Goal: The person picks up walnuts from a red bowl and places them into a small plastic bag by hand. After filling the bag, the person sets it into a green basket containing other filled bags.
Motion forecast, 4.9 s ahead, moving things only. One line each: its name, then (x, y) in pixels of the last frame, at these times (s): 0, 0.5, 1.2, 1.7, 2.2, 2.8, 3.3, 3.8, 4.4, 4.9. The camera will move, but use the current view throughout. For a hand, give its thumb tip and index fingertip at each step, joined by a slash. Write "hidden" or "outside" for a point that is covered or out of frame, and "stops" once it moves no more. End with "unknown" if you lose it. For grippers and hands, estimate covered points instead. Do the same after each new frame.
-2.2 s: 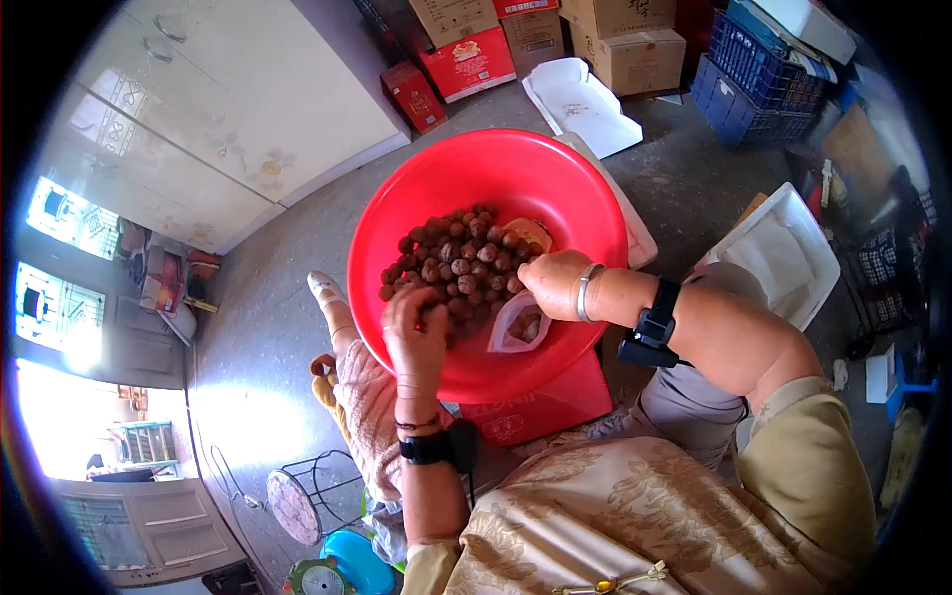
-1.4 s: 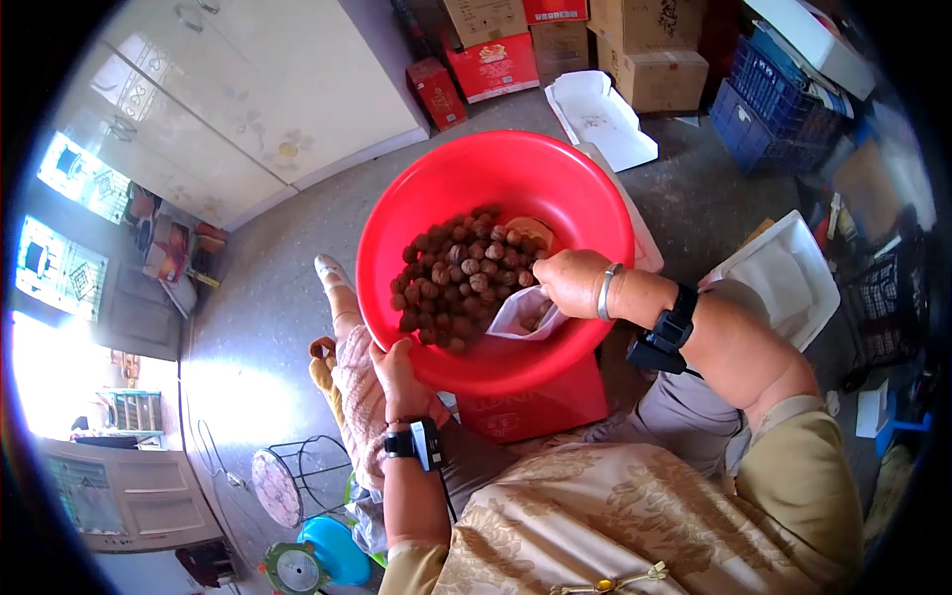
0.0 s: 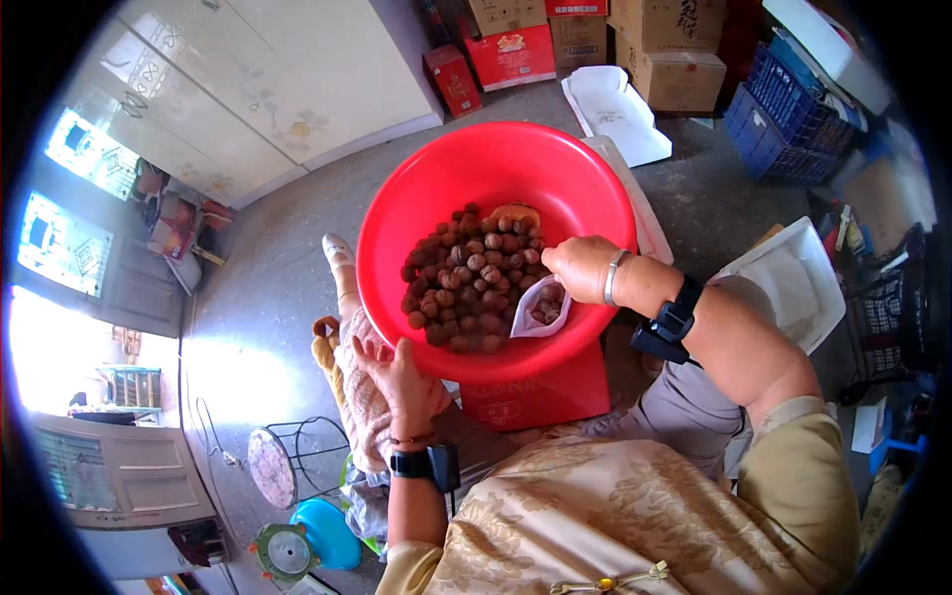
brown walnut: hidden hidden hidden (420, 316) (434, 303) (553, 298) hidden hidden hidden hidden
brown walnut: hidden hidden hidden hidden hidden hidden hidden hidden (484, 307) (508, 299)
left hand: (406, 337)/(355, 330) (416, 337)/(377, 323) (435, 332)/(428, 318) (425, 324)/(411, 313) (434, 308)/(437, 295) (510, 290)/(500, 267) (476, 332)/(472, 320) (479, 341)/(476, 331) (475, 308)/(479, 300) (494, 297)/(499, 292)

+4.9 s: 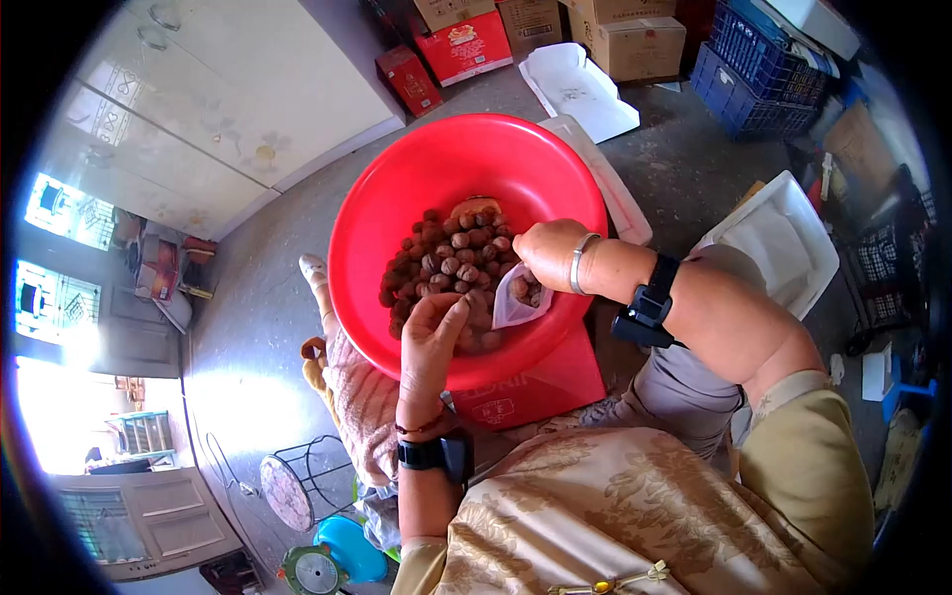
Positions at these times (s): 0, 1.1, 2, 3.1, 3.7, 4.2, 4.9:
brown walnut: (476, 302) (519, 287) hidden hidden hidden hidden hidden
brown walnut: hidden hidden (474, 299) (529, 295) (529, 295) (529, 295) hidden
brown walnut: hidden hidden hidden hidden hidden (432, 312) (489, 297)
left hand: (460, 302)/(466, 296) (497, 333)/(491, 322) (474, 302)/(471, 285) (445, 337)/(442, 322) (450, 332)/(444, 323) (421, 302)/(431, 301) (487, 286)/(485, 281)

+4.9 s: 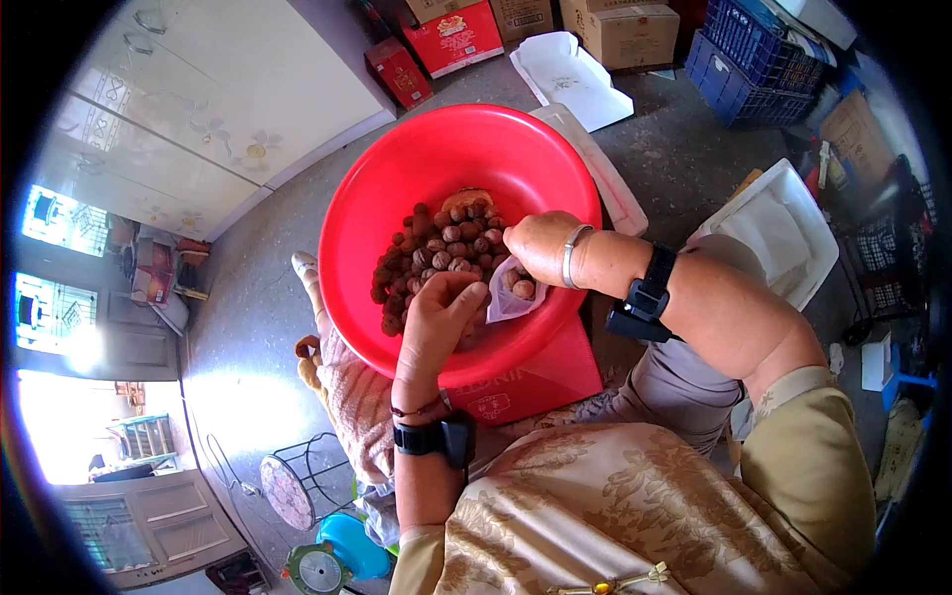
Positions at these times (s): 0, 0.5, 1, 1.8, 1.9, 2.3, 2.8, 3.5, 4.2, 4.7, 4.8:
brown walnut: hidden hidden hidden hidden hidden hidden hidden (425, 292) (500, 275) hidden hidden
left hand: (477, 281)/(475, 276) (443, 314)/(438, 300) (448, 334)/(450, 320) (462, 304)/(466, 292) (471, 301)/(473, 289) (422, 281)/(422, 269) (421, 305)/(408, 297) (422, 297)/(417, 279) (480, 278)/(473, 264) (415, 290)/(407, 276) (421, 292)/(413, 272)

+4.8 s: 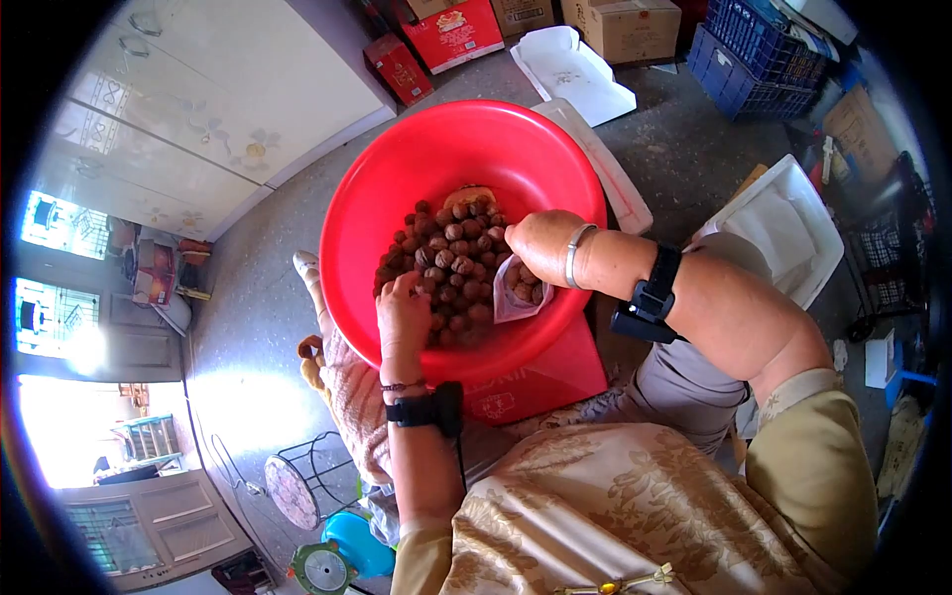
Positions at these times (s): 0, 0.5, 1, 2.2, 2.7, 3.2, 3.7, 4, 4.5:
brown walnut: hidden (421, 287) (443, 284) hidden hidden hidden hidden hidden hidden
brown walnut: hidden hidden hidden hidden hidden hidden (425, 296) (456, 291) hidden
left hand: (423, 292)/(415, 272) (425, 289)/(413, 273) (438, 281)/(439, 273) (414, 313)/(408, 302) (409, 312)/(401, 305) (415, 316)/(405, 304) (418, 295)/(419, 285) (449, 287)/(450, 275) (421, 283)/(415, 268)

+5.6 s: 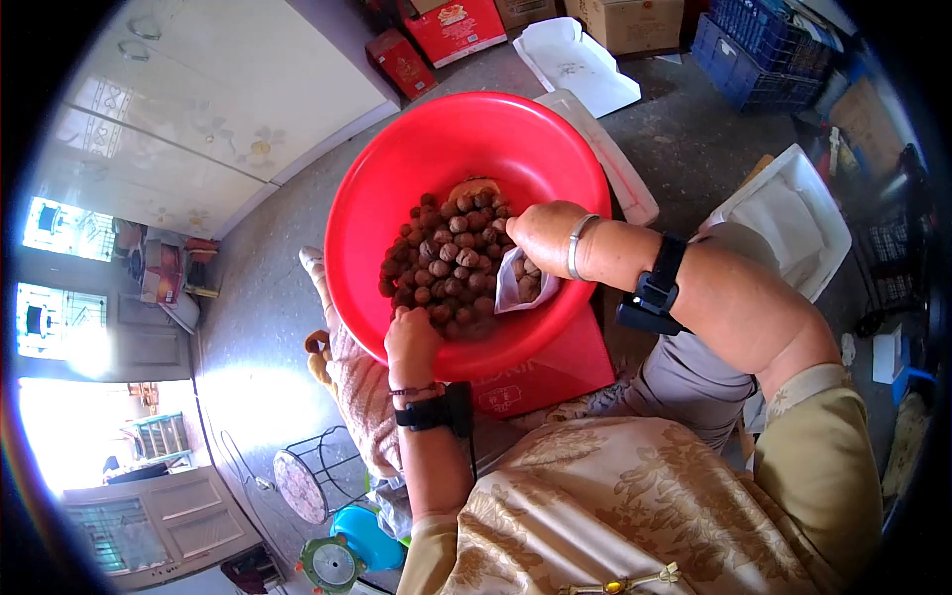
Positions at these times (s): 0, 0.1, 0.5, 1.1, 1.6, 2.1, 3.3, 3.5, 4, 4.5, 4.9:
small plastic bag of walnuts: (524, 280) (524, 280) (526, 281) (526, 280) (524, 280) (524, 280) (524, 269) (525, 270) (520, 271) (522, 276) (434, 289)
left hand: (430, 322)/(426, 320) (430, 323)/(424, 320) (446, 306)/(439, 299) (477, 275)/(473, 261) (391, 305)/(382, 295) (402, 316)/(395, 304) (494, 287)/(491, 288) (486, 280)/(483, 281) (488, 285)/(486, 282) (502, 279)/(497, 277) (391, 294)/(391, 296)
right hand: (528, 244)/(529, 236) (529, 243)/(530, 236) (537, 245)/(533, 242) (537, 241)/(533, 239) (533, 238)/(529, 234) (534, 241)/(530, 234) (536, 225)/(536, 218) (544, 226)/(542, 216) (533, 225)/(520, 222) (516, 241)/(518, 243) (482, 205)/(465, 174)

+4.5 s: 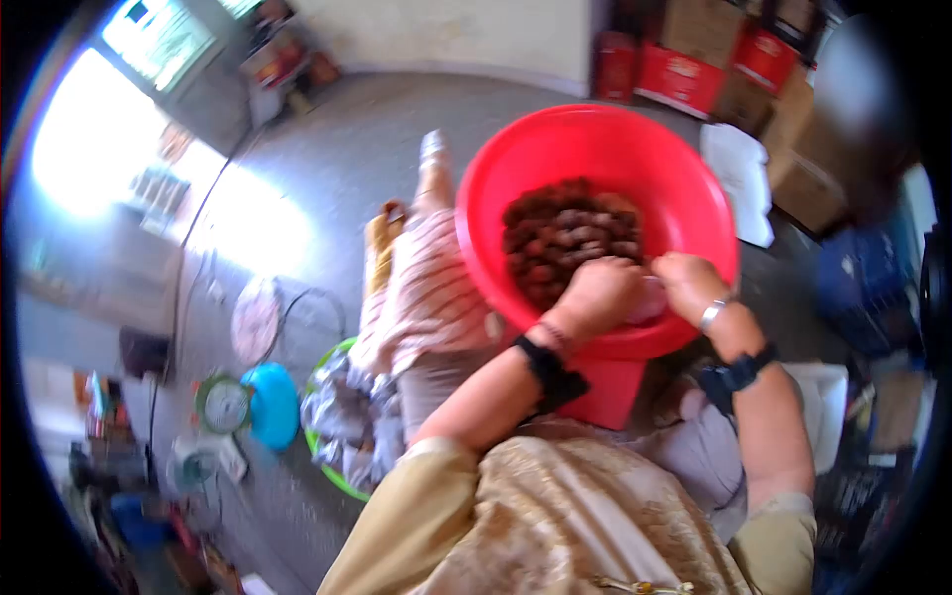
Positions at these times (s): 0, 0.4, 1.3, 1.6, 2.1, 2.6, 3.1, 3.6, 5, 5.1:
small plastic bag of walnuts: (646, 297) (603, 252) (327, 412) (357, 430) (346, 434) (367, 414) hidden hidden hidden hidden
empty clear plastic bag: hidden hidden hidden hidden hidden hidden hidden hidden (844, 330) (837, 288)
left hand: (635, 287)/(631, 283) (572, 227)/(570, 228) (328, 431)/(320, 431) (359, 444)/(367, 450) (345, 447)/(331, 445) (366, 427)/(354, 414) (393, 310)/(383, 295) (449, 293)/(432, 267) (468, 281)/(464, 258) (485, 274)/(479, 249)
right hand: (667, 271)/(665, 273) (675, 228)/(681, 198) (669, 243)/(668, 231) (669, 244)/(669, 235) (669, 248)/(669, 241) (677, 242)/(682, 235) (752, 218)/(757, 218) (850, 363)/(850, 367) (844, 329)/(843, 336) (827, 292)/(829, 299)

